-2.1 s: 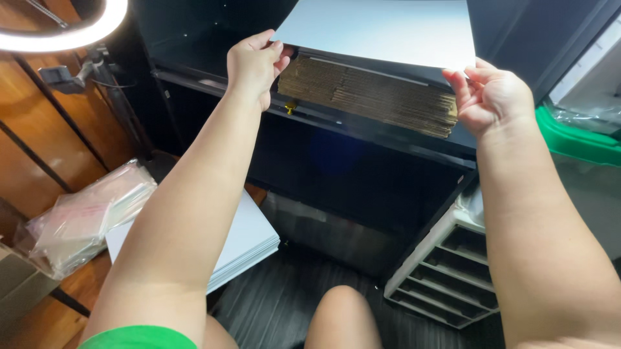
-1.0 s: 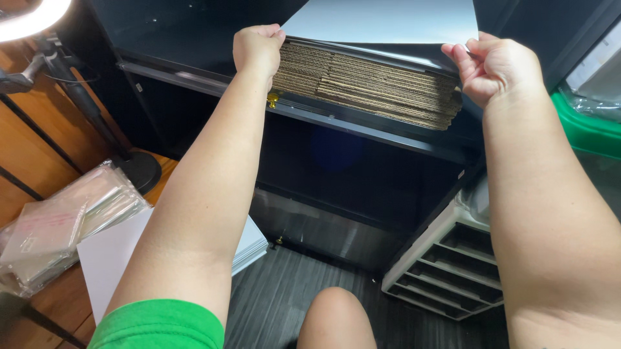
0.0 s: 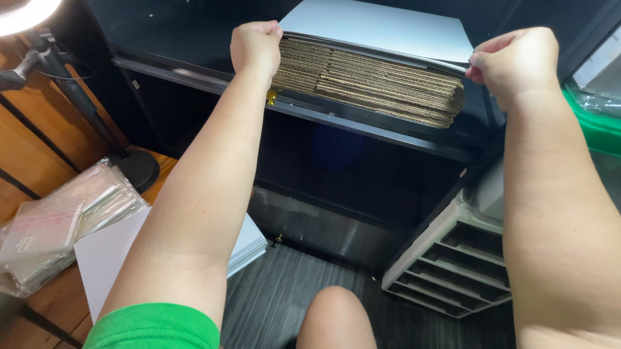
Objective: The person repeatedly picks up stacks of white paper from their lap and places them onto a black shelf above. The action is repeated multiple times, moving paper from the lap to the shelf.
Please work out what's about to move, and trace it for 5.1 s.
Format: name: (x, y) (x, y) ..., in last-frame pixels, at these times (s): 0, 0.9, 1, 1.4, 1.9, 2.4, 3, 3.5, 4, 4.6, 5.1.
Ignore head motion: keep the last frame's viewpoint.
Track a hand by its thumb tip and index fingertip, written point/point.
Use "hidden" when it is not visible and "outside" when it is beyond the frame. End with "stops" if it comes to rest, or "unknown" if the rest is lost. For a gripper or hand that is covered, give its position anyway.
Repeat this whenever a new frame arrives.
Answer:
glossy white paper sheet: (376, 28) (377, 30) (378, 30) (381, 45) hidden hidden hidden hidden hidden hidden hidden
glossy white paper sheet: (109, 250) (109, 250) (109, 250) (109, 250) (109, 250) (109, 250) (109, 250) (109, 250) (109, 250) (109, 250) (144, 257)
left hand: (278, 29)/(277, 23) (274, 30)/(277, 25) (272, 33)/(276, 28) (221, 181)/(224, 168) (91, 319)/(85, 308) (95, 318)/(90, 304) (90, 313)/(88, 300) (93, 312)/(88, 299) (90, 314)/(91, 299) stops
right hand: (475, 60)/(469, 62) (461, 65)/(465, 62) (462, 65)/(468, 59) (347, 115)/(343, 120) (218, 259)/(217, 246) (203, 275)/(205, 253) (201, 279)/(207, 254) stops

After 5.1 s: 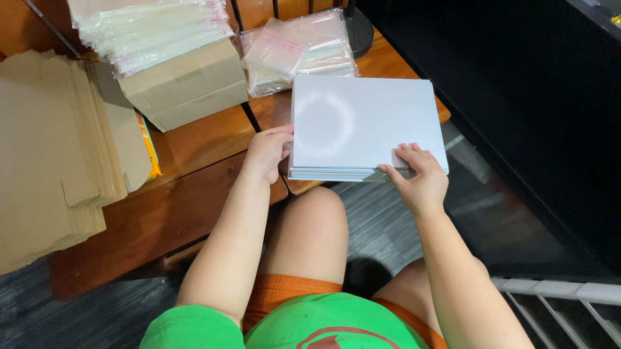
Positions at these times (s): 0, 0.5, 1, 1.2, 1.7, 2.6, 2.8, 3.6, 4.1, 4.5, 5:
glossy white paper sheet: (367, 121) (364, 122) (366, 122) (366, 122) (365, 123) (366, 116) (365, 117) (383, 102) outside outside outside
left hand: (294, 138)/(293, 127) (309, 134)/(297, 123) (306, 141)/(298, 125) (306, 142)/(299, 126) (342, 151)/(344, 140) (307, 146)/(306, 143) (301, 145)/(302, 137) (302, 127)/(296, 107) (418, 32)/outside outside outside
right hand: (380, 167)/(398, 151) (438, 157)/(443, 147) (456, 163)/(449, 153) (454, 158)/(450, 151) (442, 151)/(438, 153) (437, 155)/(436, 156) (443, 149)/(437, 149) (467, 146)/(471, 129) outside outside outside

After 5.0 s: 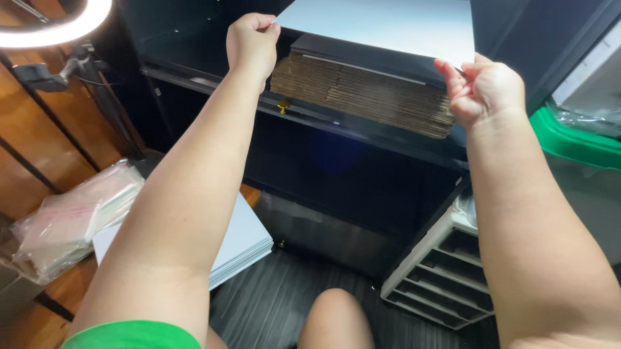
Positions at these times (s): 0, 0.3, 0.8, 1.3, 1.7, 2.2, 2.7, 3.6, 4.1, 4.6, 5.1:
glossy white paper sheet: (380, 21) (388, 25) (387, 35) (383, 46) (384, 47) (383, 50) (373, 48) hidden hidden hidden hidden
left hand: (276, 25)/(276, 19) (287, 35)/(283, 27) (289, 44)/(287, 40) (291, 47)/(289, 43) (292, 47)/(290, 43) (291, 46)/(290, 45) (272, 73)/(267, 66) (93, 320)/(87, 311) (103, 325)/(99, 307) (104, 323)/(99, 307) (106, 323)/(105, 308)
right hand: (466, 73)/(473, 54) (468, 66)/(476, 52) (463, 71)/(473, 56) (464, 59)/(472, 52) (473, 69)/(461, 76) (457, 81)/(466, 81) (415, 64)/(421, 67) (234, 248)/(230, 241) (214, 271)/(217, 251) stops

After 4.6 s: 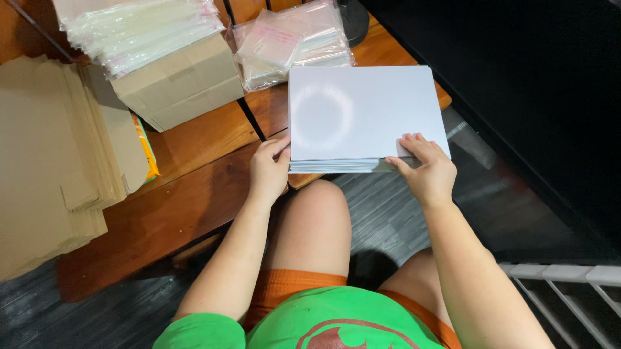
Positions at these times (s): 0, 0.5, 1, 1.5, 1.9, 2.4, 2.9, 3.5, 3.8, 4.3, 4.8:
left hand: (288, 150)/(288, 136) (290, 152)/(291, 139) (298, 150)/(293, 140) (295, 149)/(294, 145) (293, 143)/(294, 136) (295, 144)/(297, 142) (307, 133)/(287, 117) (305, 137)/(296, 113) (305, 140)/(291, 117) (304, 143)/(289, 123) (307, 144)/(291, 123)
right hand: (386, 160)/(401, 141) (387, 157)/(403, 141) (387, 158)/(403, 142) (387, 158)/(404, 142) (386, 158)/(403, 142) (386, 157)/(404, 143) (392, 153)/(400, 149) (390, 145)/(385, 149) (439, 139)/(436, 146) (440, 137)/(443, 140) (440, 138)/(440, 131)

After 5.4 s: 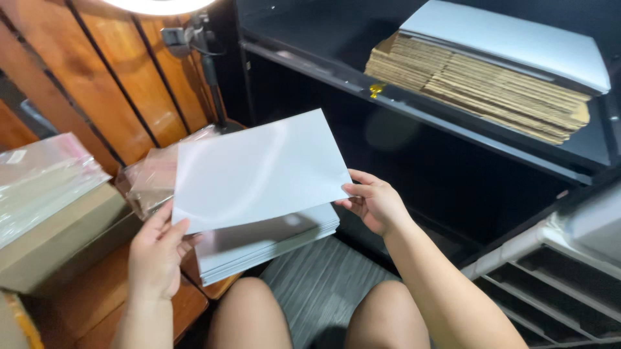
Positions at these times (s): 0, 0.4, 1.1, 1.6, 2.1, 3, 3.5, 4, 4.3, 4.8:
glossy white paper sheet: (260, 173) (326, 83) (507, 5) (516, 11) (512, 20) (510, 36) (508, 39) (507, 38) (507, 45) (507, 45)
left hand: (186, 222)/(177, 198) (248, 135)/(239, 99) (393, 22)/(382, 5) (406, 26)/(395, 14) (405, 34)/(395, 23) (408, 33)/(398, 25) (408, 34)/(397, 26) (410, 45)/(395, 30) (415, 83)/(400, 70) (268, 212)/(265, 201)
right hand: (344, 187)/(337, 172) (438, 120)/(428, 98) (613, 59)/(619, 42) (607, 58)/(618, 47) (603, 59)/(610, 46) (615, 65)/(614, 62) (601, 76)/(602, 81) (566, 81)/(583, 68) (468, 103)/(479, 87) (326, 178)/(324, 174)

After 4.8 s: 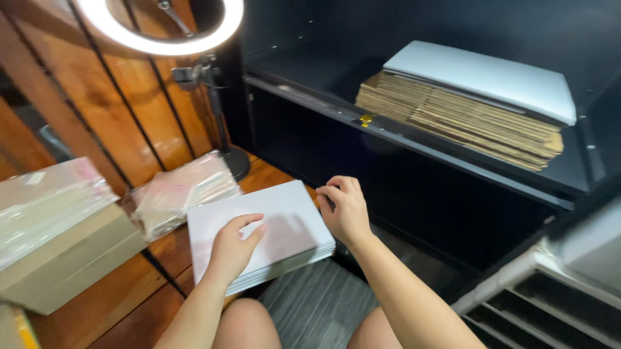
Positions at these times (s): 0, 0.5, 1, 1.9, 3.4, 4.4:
glossy white paper sheet: (260, 226) (260, 226) (260, 226) (233, 237) (232, 235) (246, 232)
left hand: (264, 227)/(262, 217) (200, 267)/(192, 257) (199, 274)/(196, 264) (200, 267)/(197, 262) (211, 266)/(193, 251) (207, 274)/(193, 260)
right hand: (321, 196)/(319, 193) (268, 271)/(269, 241) (271, 269)/(275, 242) (269, 267)/(277, 241) (264, 259)/(260, 261) (327, 229)/(327, 232)

